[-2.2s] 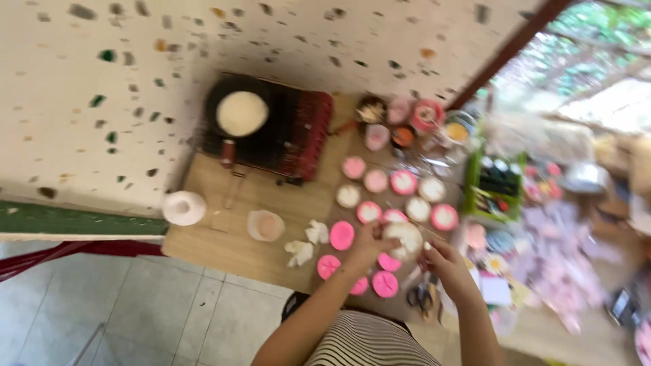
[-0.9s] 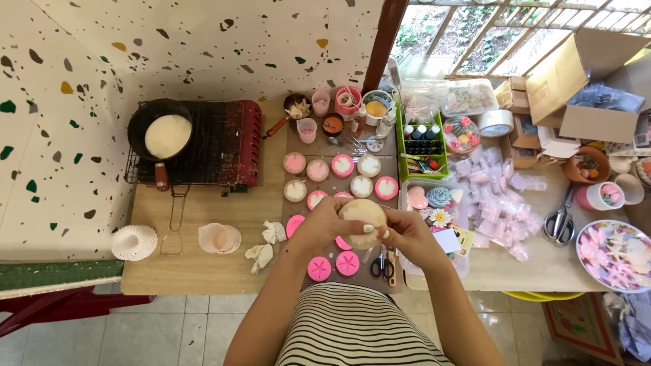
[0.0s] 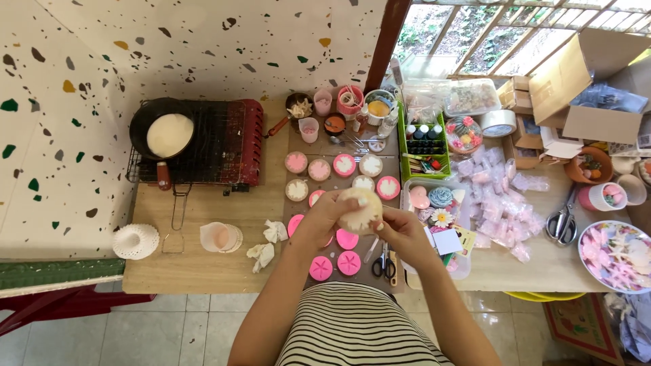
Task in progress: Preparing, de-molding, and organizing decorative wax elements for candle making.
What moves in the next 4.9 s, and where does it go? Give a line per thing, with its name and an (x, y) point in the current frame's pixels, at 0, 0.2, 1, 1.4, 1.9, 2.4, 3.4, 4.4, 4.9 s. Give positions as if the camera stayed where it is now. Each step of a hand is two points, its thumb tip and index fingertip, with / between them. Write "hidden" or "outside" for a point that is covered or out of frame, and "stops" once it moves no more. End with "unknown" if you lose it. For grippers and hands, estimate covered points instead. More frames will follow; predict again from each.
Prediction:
translucent beige silicone flower mold: (359, 210) (365, 201) (366, 215) (364, 219) (374, 226) (374, 203) (371, 213) (373, 225) (371, 214)
white wax daisy: (359, 211) (365, 201) (366, 215) (362, 221) (374, 227) (374, 203) (371, 213) (373, 227) (371, 214)
left hand: (360, 204)/(367, 200) (362, 199)/(365, 195) (369, 204)/(370, 204) (367, 207)/(372, 205) (383, 227)/(378, 215) (370, 202)/(373, 202) (375, 205)/(377, 201) (375, 227)/(380, 216) (373, 217)/(376, 205)
right hand: (374, 224)/(365, 221) (377, 220)/(371, 212) (385, 228)/(376, 221) (380, 234)/(372, 229) (385, 231)/(376, 225) (383, 217)/(380, 217) (380, 226)/(377, 217) (398, 228)/(383, 225) (382, 226)/(375, 213)

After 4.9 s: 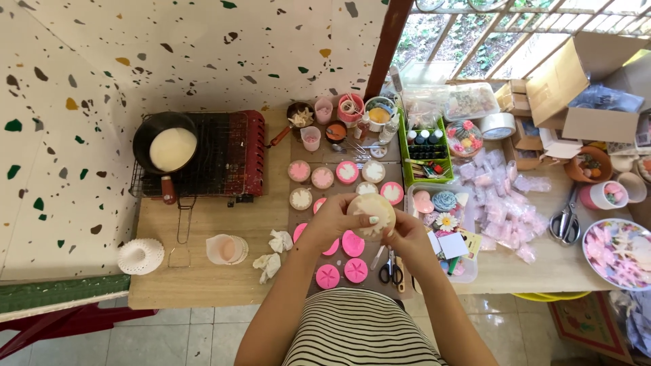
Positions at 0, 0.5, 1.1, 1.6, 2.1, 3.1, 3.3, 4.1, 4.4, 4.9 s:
translucent beige silicone flower mold: (371, 217) (370, 223) (369, 208) (374, 211) (375, 213) (376, 215) (372, 209) (343, 218) (354, 237) (365, 217)
white wax daisy: (371, 217) (370, 224) (371, 208) (374, 211) (377, 212) (387, 216) (434, 200) (438, 235) (494, 266) (530, 257)
left hand: (373, 220)/(376, 208) (366, 229)/(378, 212) (366, 203)/(367, 202) (361, 201)/(370, 205) (358, 200)/(367, 204) (356, 203)/(362, 207) (353, 199)/(360, 204) (335, 215)/(335, 213) (347, 229)/(346, 224) (358, 227)/(352, 220)
right hand: (383, 228)/(375, 215) (403, 220)/(374, 215) (375, 229)/(394, 196) (368, 233)/(386, 191) (366, 235)/(388, 193) (379, 235)/(398, 197) (454, 211)/(424, 186) (458, 242)/(436, 232) (516, 275)/(498, 267) (546, 265)/(539, 264)

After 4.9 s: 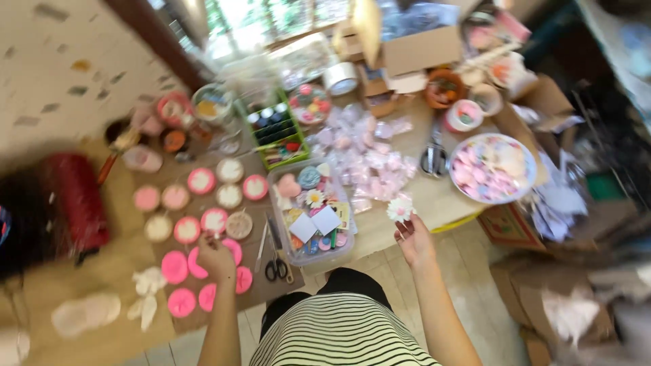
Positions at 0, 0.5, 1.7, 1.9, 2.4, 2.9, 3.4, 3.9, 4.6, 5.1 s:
white wax daisy: (400, 209) (334, 166) (374, 221) (372, 220) (367, 218) (362, 216) stops
yellow printed card: (342, 216) (342, 216) (342, 216) (342, 216) (328, 198) (294, 226) (282, 231) (285, 225) (299, 126) hidden
left hand: (215, 238)/(209, 232) (251, 278)/(248, 277) (298, 220)/(297, 211) (304, 223)/(301, 216) (288, 215)/(295, 211) (286, 218)/(300, 212) (263, 219)/(281, 211) (280, 214)/(294, 206) (257, 220)/(265, 215) (241, 258)/(239, 257)
right hand: (413, 214)/(409, 214) (348, 174)/(348, 170) (382, 218)/(379, 214) (358, 209)/(363, 201) (340, 198)/(341, 194) (312, 206)/(312, 195) (324, 217)/(326, 210) (288, 236)/(286, 215) (311, 124)/(305, 120) (296, 121)/(290, 118)

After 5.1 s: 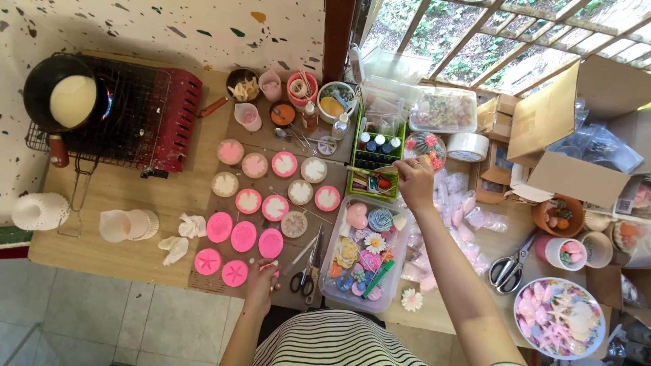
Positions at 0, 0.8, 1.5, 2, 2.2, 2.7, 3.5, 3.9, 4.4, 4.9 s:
green pen: (377, 279) (377, 279) (377, 279) (377, 279) (377, 279) (377, 279) (377, 279) (376, 288) (384, 293) (339, 292)
left hand: (273, 265)/(271, 263) (267, 266)/(270, 265) (268, 263)/(274, 262) (306, 241)/(335, 237) (332, 271)/(331, 245) (313, 256)/(333, 254) (237, 272)/(240, 277) (235, 277)/(239, 281) (235, 279)/(239, 283) (320, 296)/(319, 293)
right hand: (399, 171)/(395, 165) (386, 193)/(379, 188) (383, 184)/(377, 176) (314, 280)/(311, 257) (338, 256)/(330, 247) (303, 300)/(296, 267) (388, 271)/(393, 257) (390, 266)/(394, 259) (389, 264)/(391, 257) (348, 275)/(350, 267)

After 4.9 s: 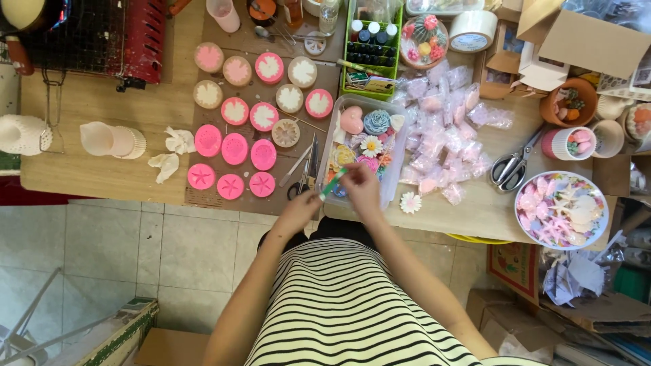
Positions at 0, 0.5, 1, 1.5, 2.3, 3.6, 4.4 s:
white wax daisy: (410, 202) (410, 202) (410, 202) (410, 202) (418, 204) (377, 184) (354, 189)
green pen: (333, 183) (331, 173) (339, 162) (336, 169) stops
left hand: (317, 200)/(316, 199) (330, 187)/(323, 183) (343, 178)/(326, 155) (311, 183)/(313, 162) (289, 184)/(282, 168) (279, 191)/(270, 173) (167, 165)/(174, 171)
right hand: (345, 177)/(346, 169) (374, 187)/(371, 180) (418, 215)/(416, 208) (447, 199)/(444, 202) (403, 207)/(426, 201) (369, 195)/(386, 173) (267, 138)/(293, 118)

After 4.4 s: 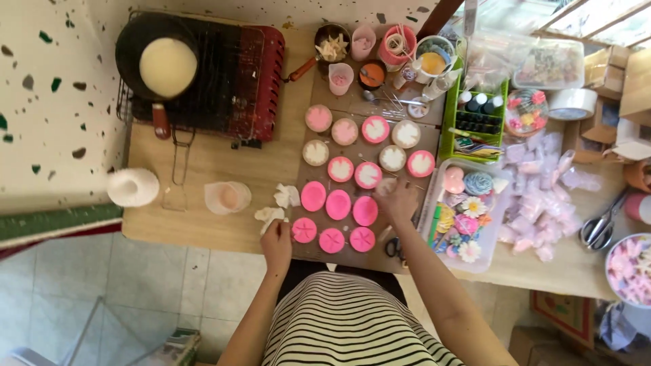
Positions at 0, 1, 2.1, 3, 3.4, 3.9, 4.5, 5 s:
translucent beige silicone flower mold: (388, 188) (397, 197) (400, 192) (393, 192) (390, 191) (390, 191) (390, 191) hidden
pink silicone mold with white wax: (368, 175) (368, 175) (368, 175) (368, 175) (368, 175) (363, 171) (346, 183) (372, 205)
left hand: (287, 222)/(290, 227) (287, 212)/(290, 215) (273, 217)/(277, 219) (276, 211)/(280, 213) (275, 209)/(278, 212) (288, 208)/(292, 211) (334, 186)/(335, 173) (371, 211)/(374, 190)
right hand: (373, 195)/(399, 177) (393, 200)/(418, 186) (391, 195)/(418, 187) (397, 196)/(407, 195) (396, 193)/(402, 190) (358, 176)/(375, 169) (338, 205)/(359, 177) (380, 215)/(379, 220)

